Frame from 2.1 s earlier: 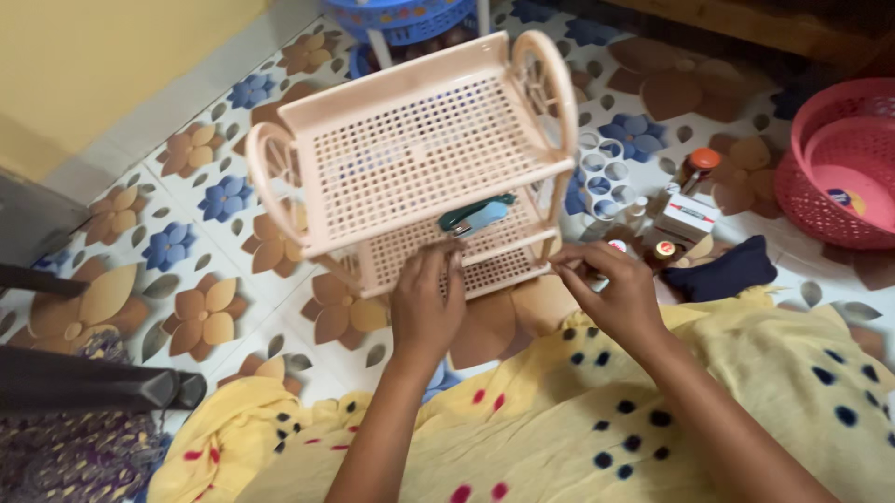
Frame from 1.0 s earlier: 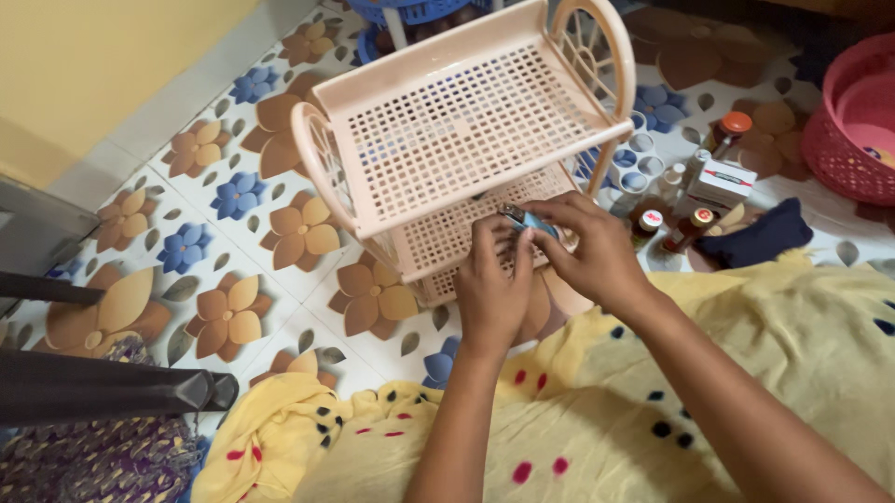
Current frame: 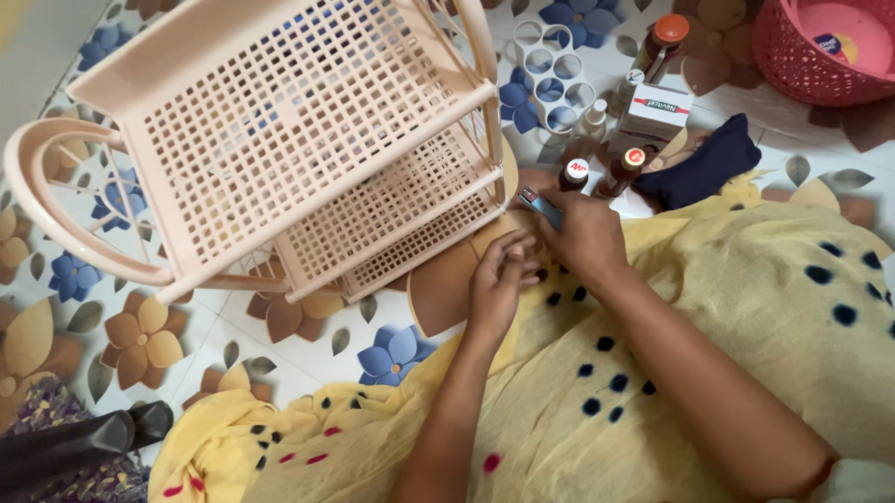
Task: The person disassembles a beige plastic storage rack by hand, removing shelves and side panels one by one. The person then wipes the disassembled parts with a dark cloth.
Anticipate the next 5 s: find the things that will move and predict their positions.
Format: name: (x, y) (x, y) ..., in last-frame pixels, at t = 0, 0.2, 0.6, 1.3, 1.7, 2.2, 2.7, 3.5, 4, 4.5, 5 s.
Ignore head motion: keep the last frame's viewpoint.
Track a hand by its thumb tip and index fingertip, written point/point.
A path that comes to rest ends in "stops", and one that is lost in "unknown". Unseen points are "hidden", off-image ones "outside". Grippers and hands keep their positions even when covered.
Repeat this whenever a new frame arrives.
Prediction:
light blue nail clipper: (541, 207) (539, 212) (536, 216) hidden hidden hidden hidden (533, 230) stops
dark green hand tool: (384, 167) (384, 167) (384, 167) (384, 167) (384, 167) (380, 172) (442, 194) (528, 220) (533, 214) (530, 212) (506, 231)
left hand: (518, 249)/(525, 234) (512, 246)/(517, 240) (493, 244)/(496, 234) (342, 253)/(337, 229) (356, 242)/(336, 223) (360, 242)/(340, 221) (370, 229)/(333, 209) (435, 236)/(428, 221) (421, 237)/(412, 221) (393, 242)/(388, 221) (356, 251)/(355, 236)
right hand: (540, 218)/(543, 194) (540, 220)/(542, 198) (527, 210)/(524, 197) (389, 187)/(387, 166) (392, 184)/(394, 135) (369, 186)/(379, 162) (451, 219)/(458, 194) (535, 237)/(542, 216) (543, 231)/(548, 203) (542, 228)/(538, 204) (504, 246)/(495, 231)

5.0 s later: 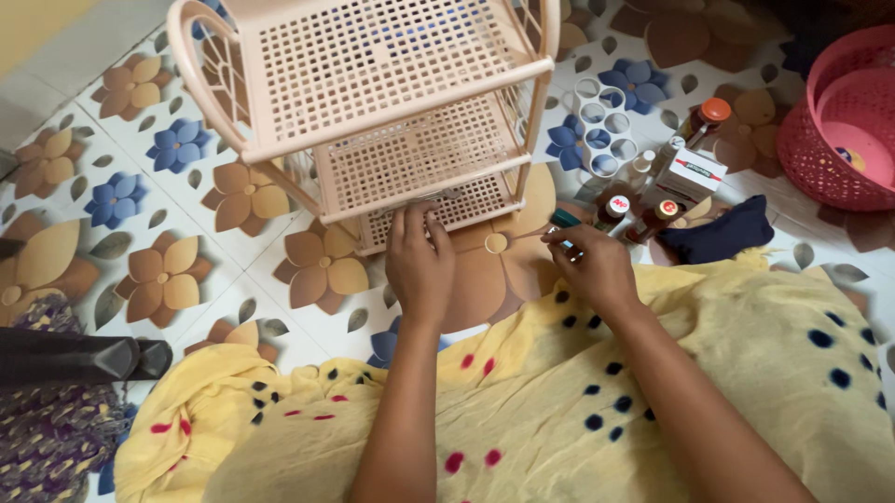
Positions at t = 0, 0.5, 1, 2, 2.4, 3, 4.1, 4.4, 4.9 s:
small silver wrench: hidden hidden hidden hidden hidden hidden (561, 256) (566, 244) (589, 230)
left hand: (431, 220)/(432, 207) (430, 235)/(423, 233) (428, 243)/(423, 244) (440, 223)/(426, 213) (434, 225)/(424, 219) (439, 232)/(430, 225) (549, 252)/(540, 250) (525, 216)/(517, 207) (556, 223)/(556, 215)
right hand: (554, 250)/(549, 236) (498, 232)/(486, 204) (481, 231)/(487, 225) (467, 251)/(469, 238) (469, 249)/(471, 239) (469, 253)/(475, 236) (579, 239)/(572, 246) (617, 249)/(599, 250) (637, 256)/(620, 251)

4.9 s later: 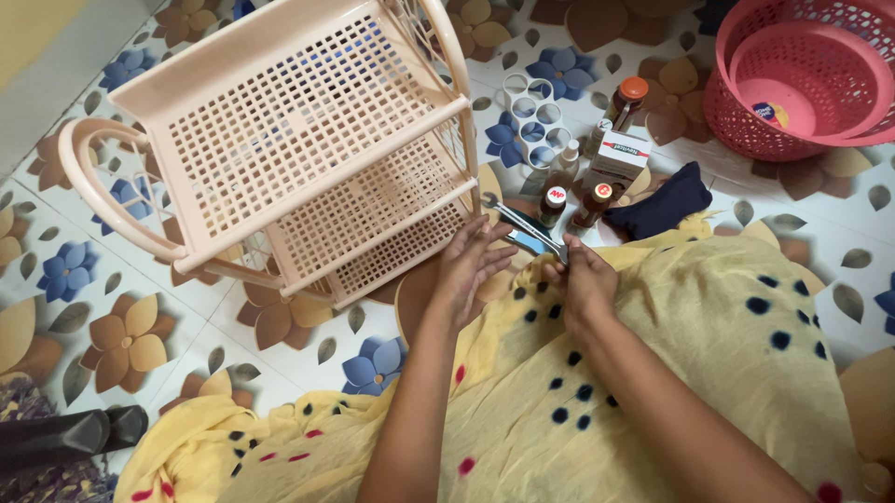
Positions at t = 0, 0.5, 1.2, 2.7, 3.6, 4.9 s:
beige plastic storage rack: (315, 161) (315, 161) (315, 161) (315, 161) (304, 202) (274, 199)
small silver wrench: (524, 225) (531, 205) (498, 183) (492, 198) stops
left hand: (486, 227)/(489, 217) (483, 225)/(498, 219) (476, 226)/(489, 217) (244, 217)/(261, 212) (150, 296)/(82, 289) (308, 285)/(196, 262)
right hand: (576, 242)/(560, 239) (547, 225)/(541, 217) (510, 225)/(508, 211) (510, 173)/(507, 146) (444, 229)/(446, 195) (347, 278)/(343, 282)

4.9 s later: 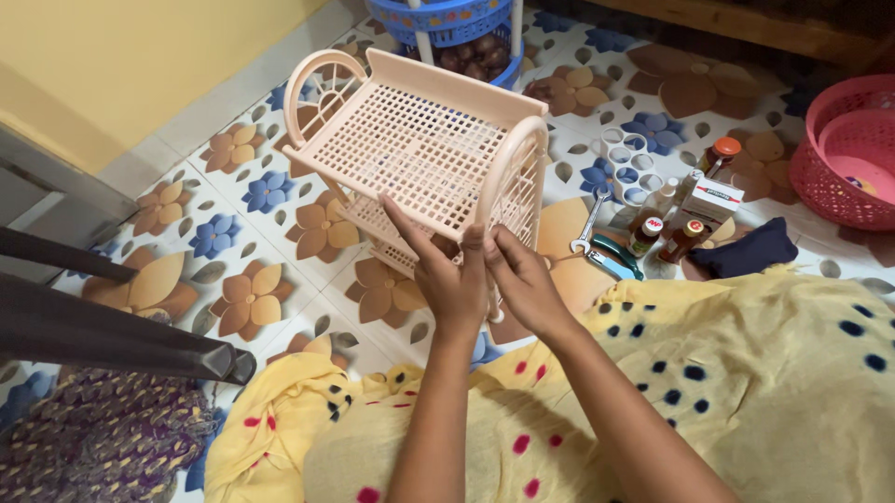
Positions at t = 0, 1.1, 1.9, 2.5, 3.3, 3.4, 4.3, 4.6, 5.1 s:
beige plastic storage rack: (427, 182) (417, 181) (418, 180) (434, 166) (469, 157) (468, 157) (427, 174) (419, 175) (418, 180)
left hand: (476, 228)/(386, 205) (442, 236)/(477, 240) (436, 234)/(470, 246) (476, 222)/(482, 237) (473, 215)/(490, 240) (477, 215)/(488, 239) (500, 223)/(506, 222) (491, 221)/(494, 216) (509, 217)/(509, 214)
right hand: (485, 242)/(474, 250) (477, 222)/(482, 267) (471, 222)/(470, 269) (482, 239)/(477, 234) (481, 238)/(488, 243) (486, 246)/(489, 238) (501, 224)/(531, 201) (487, 218)/(516, 179) (496, 223)/(532, 206)

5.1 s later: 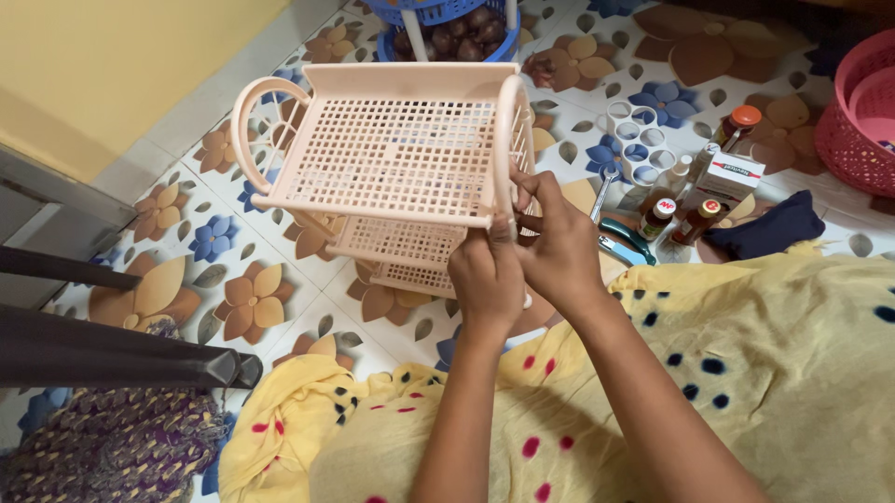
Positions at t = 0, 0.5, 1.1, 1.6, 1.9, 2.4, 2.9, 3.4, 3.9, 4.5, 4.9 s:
beige plastic storage rack: (403, 179) (397, 186) (400, 215) (398, 203) (396, 199) (387, 195) (405, 161) (432, 147) (369, 236) (387, 213) (394, 209)
left hand: (503, 215)/(504, 209) (515, 225)/(483, 248) (507, 227)/(473, 226) (507, 237)/(455, 220) (495, 233)/(449, 225) (469, 235)/(393, 188) (416, 226)/(447, 202) (438, 229)/(417, 184) (446, 248)/(440, 231) (467, 271)/(459, 261) (471, 262)/(464, 251)
right hand: (489, 222)/(528, 201) (523, 218)/(534, 182) (552, 204)/(532, 173) (531, 213)/(537, 180) (526, 218)/(576, 152) (470, 246)/(467, 171) (418, 219)/(453, 172) (396, 193)/(448, 160) (476, 211)/(504, 233) (486, 244)/(512, 276) (493, 232)/(521, 267)

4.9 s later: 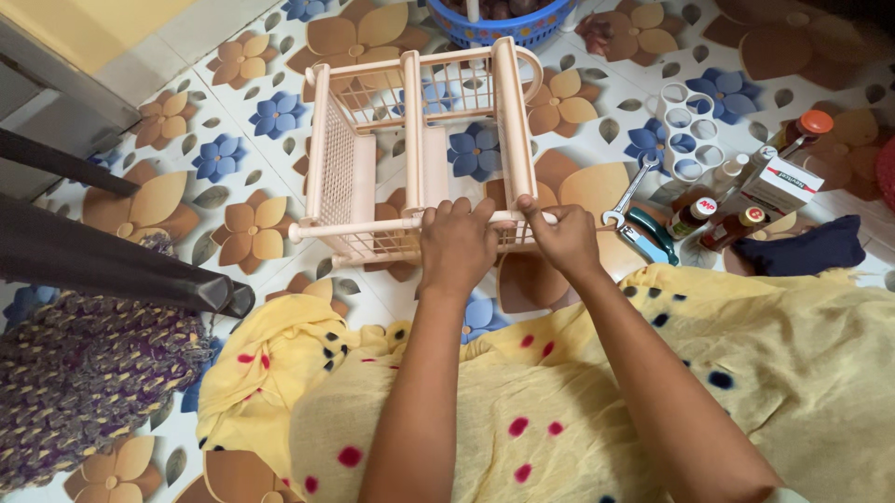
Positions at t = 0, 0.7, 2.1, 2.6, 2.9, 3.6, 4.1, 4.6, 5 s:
left hand: (491, 227)/(486, 213) (509, 216)/(497, 205) (509, 212)/(503, 202) (509, 208)/(505, 199) (516, 209)/(512, 196) (523, 201)/(500, 183) (407, 225)/(404, 230) (417, 218)/(417, 223) (446, 225)/(434, 211)
right hand: (520, 199)/(540, 241) (531, 185)/(554, 229) (532, 178)/(544, 192) (539, 174)/(545, 196) (555, 152)/(553, 197) (536, 166)/(555, 163) (441, 220)/(452, 200) (434, 208)/(459, 217) (445, 200)/(457, 207)

